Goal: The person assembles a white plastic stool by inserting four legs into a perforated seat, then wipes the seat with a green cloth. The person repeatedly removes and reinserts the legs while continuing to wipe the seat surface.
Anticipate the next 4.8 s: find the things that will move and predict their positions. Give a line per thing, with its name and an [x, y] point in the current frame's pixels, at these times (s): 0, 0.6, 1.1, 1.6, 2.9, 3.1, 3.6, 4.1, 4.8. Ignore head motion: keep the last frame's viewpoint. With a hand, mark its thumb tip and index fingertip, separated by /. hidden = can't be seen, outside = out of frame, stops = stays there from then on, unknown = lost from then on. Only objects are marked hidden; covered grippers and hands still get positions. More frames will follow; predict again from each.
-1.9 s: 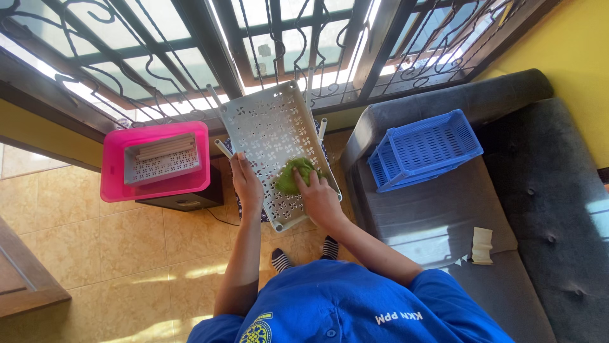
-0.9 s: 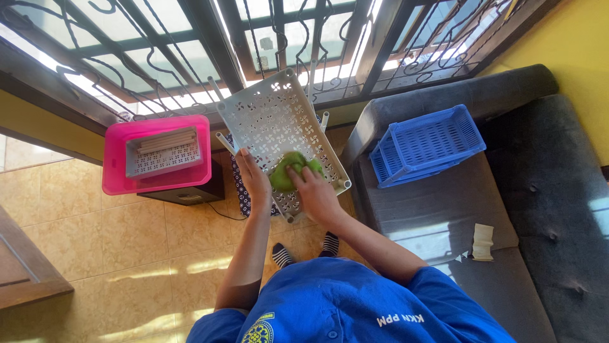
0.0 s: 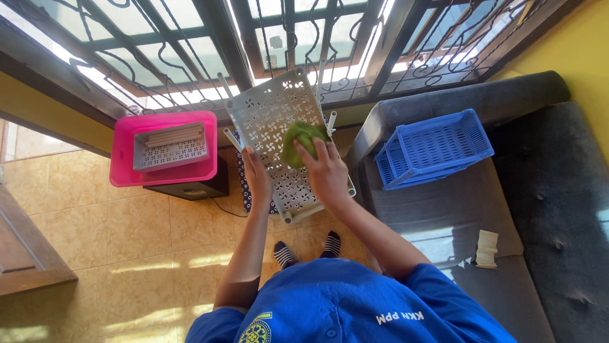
white perforated plastic tray: [285, 143] [292, 148] [289, 154] [311, 169] [281, 150] [284, 152] [283, 149] [297, 166] [282, 153]
green cloth: [304, 143] [296, 141] [286, 152] [294, 126] [293, 149] [287, 175] [282, 171] [280, 128] [280, 195]
left hand: [250, 149]/[251, 141] [255, 148]/[259, 147] [253, 147]/[255, 146] [274, 155]/[275, 148] [246, 148]/[249, 146] [246, 150]/[253, 147] [246, 149]/[248, 145] [259, 152]/[262, 149] [241, 148]/[246, 144]
right hand: [313, 164]/[298, 143] [307, 161]/[295, 140] [298, 164]/[285, 143] [297, 145]/[283, 128] [305, 171]/[297, 145] [301, 190]/[285, 167] [294, 191]/[278, 168] [277, 137]/[275, 110] [302, 208]/[277, 206]

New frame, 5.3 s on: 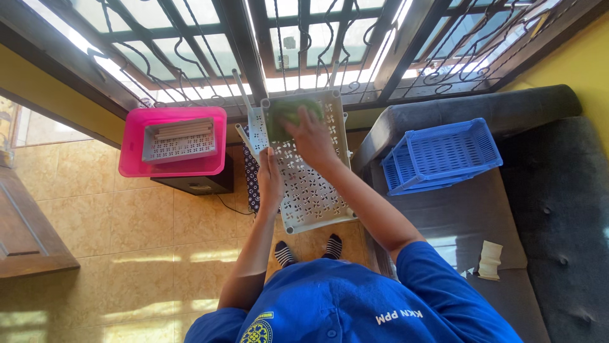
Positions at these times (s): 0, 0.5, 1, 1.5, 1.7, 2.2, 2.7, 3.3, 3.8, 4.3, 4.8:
white perforated plastic tray: [307, 160] [297, 153] [305, 151] [288, 136] [288, 133] [289, 137] [305, 159] [309, 162] [299, 160] [290, 145] [287, 153]
green cloth: [291, 117] [313, 143] [304, 130] [315, 182] [303, 201] [319, 207] [311, 140] [290, 131] [310, 139] [310, 188] [318, 169]
left hand: [269, 151]/[275, 150] [258, 153]/[262, 151] [268, 149]/[271, 145] [248, 144]/[252, 136] [252, 146]/[254, 137] [252, 148]/[253, 139] [270, 155]/[273, 150] [274, 156]/[274, 151] [263, 154]/[267, 154] [250, 151]/[259, 150] [254, 152]/[256, 150]
right hand: [298, 130]/[283, 118] [312, 153]/[321, 131] [309, 152]/[304, 124] [311, 188]/[323, 185] [299, 207]/[307, 197] [308, 207]/[314, 196] [314, 158]/[309, 136] [293, 148]/[282, 129] [310, 148]/[316, 124] [306, 199]/[310, 185] [322, 173]/[320, 153]

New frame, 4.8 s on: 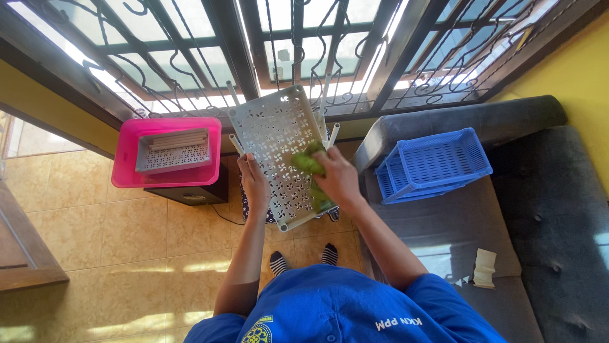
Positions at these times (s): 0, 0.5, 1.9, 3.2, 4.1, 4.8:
white perforated plastic tray: [282, 156] [295, 167] [276, 145] [255, 129] stops
green cloth: [313, 171] [321, 118] [328, 140] [332, 146] [323, 145] [314, 150]
left hand: [249, 156]/[251, 155] [257, 162]/[259, 158] [234, 150]/[233, 141] [226, 151]/[211, 151] [278, 129]/[282, 125] [263, 128]/[276, 124]
right hand: [317, 176]/[315, 156] [312, 118]/[327, 105] [330, 131]/[321, 130] [329, 151]/[331, 135] [317, 163]/[326, 135] [312, 167]/[318, 139]

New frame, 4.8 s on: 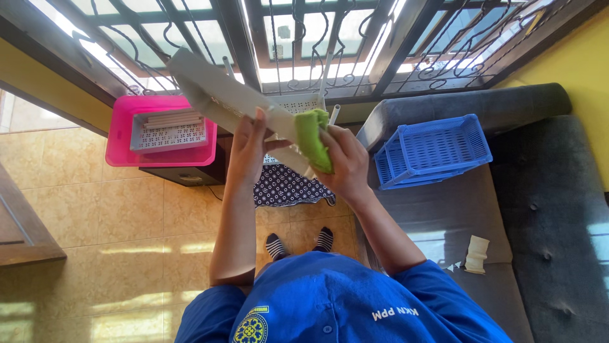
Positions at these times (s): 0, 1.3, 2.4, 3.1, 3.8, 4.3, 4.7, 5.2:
white perforated plastic tray: [249, 110] [298, 144] [285, 148] [267, 154] [266, 154] [273, 156] [293, 165] [272, 147]
green cloth: [313, 139] [311, 112] [326, 98] [324, 131] [334, 126] [327, 114] [332, 110] [338, 108]
left hand: [259, 114]/[273, 108] [281, 136]/[267, 116] [235, 133]/[237, 124] [215, 130]/[170, 109] [251, 136]/[240, 135] [246, 138]/[239, 141] [270, 148]/[262, 145] [235, 138]/[232, 141]
right hand: [310, 156]/[318, 127] [316, 132]/[308, 98] [318, 108]/[323, 90] [328, 141]/[323, 121] [328, 139]/[332, 115] [327, 131]/[330, 107] [329, 122]/[332, 97] [331, 119]/[338, 101]

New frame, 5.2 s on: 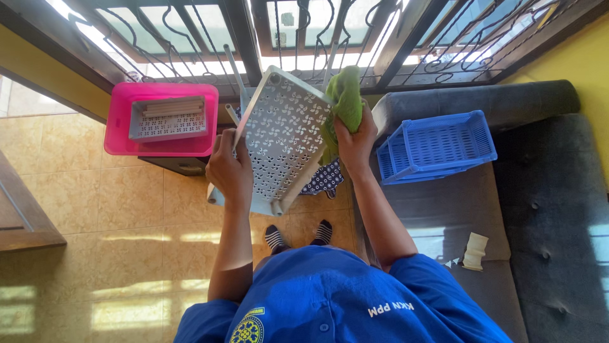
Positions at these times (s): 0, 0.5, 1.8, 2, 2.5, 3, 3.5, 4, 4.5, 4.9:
white perforated plastic tray: [276, 143] [281, 148] [257, 121] [242, 129] [274, 132] [280, 148] [293, 150] [266, 132] [285, 151] [275, 133]
green cloth: [344, 105] [327, 116] [306, 155] [290, 174] [281, 166] [269, 146] [258, 144] [296, 122] [318, 98] [304, 116]
left hand: [239, 133]/[236, 136] [229, 117]/[227, 114] [244, 118]/[229, 103] [229, 113]/[227, 98] [223, 119]/[234, 107] [230, 129]/[242, 117] [243, 131]/[254, 122] [205, 120]/[225, 107] [218, 115]/[243, 106] [217, 102]/[201, 83]
right hand: [337, 116]/[344, 98] [319, 133]/[327, 108] [302, 187]/[309, 150] [297, 198]/[294, 161] [287, 190]/[284, 152] [264, 181]/[255, 142] [262, 164]/[239, 142] [306, 138]/[292, 113] [305, 95]/[326, 66] [308, 138]/[307, 96]

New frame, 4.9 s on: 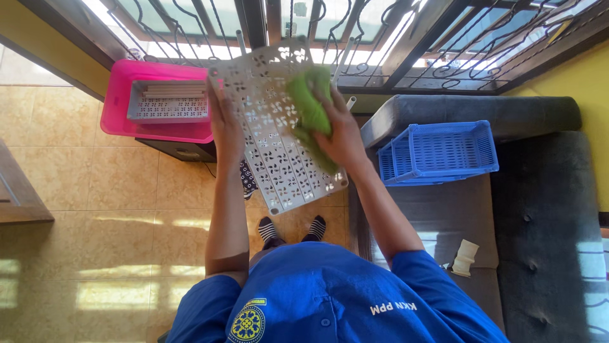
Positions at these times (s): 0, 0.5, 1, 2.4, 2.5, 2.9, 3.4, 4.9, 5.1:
white perforated plastic tray: [281, 126] [296, 146] [260, 121] [267, 124] [265, 123] [293, 140] [297, 144] [266, 127] [253, 126]
green cloth: [312, 110] [314, 79] [309, 169] [275, 166] [287, 168] [299, 120] [300, 117] [322, 155] [335, 176]
left hand: [223, 90]/[207, 69] [244, 97]/[235, 75] [196, 89]/[189, 72] [209, 103]/[199, 88] [205, 102]/[195, 87] [242, 106]/[232, 88] [247, 106]/[238, 88] [216, 102]/[187, 86] [199, 102]/[175, 86]
right hand: [314, 132]/[316, 89] [305, 89]/[307, 45] [306, 195]/[301, 161] [282, 188]/[251, 174] [297, 188]/[266, 177] [290, 144]/[281, 113] [294, 138]/[281, 116] [334, 169]/[322, 138] [341, 178]/[337, 157]

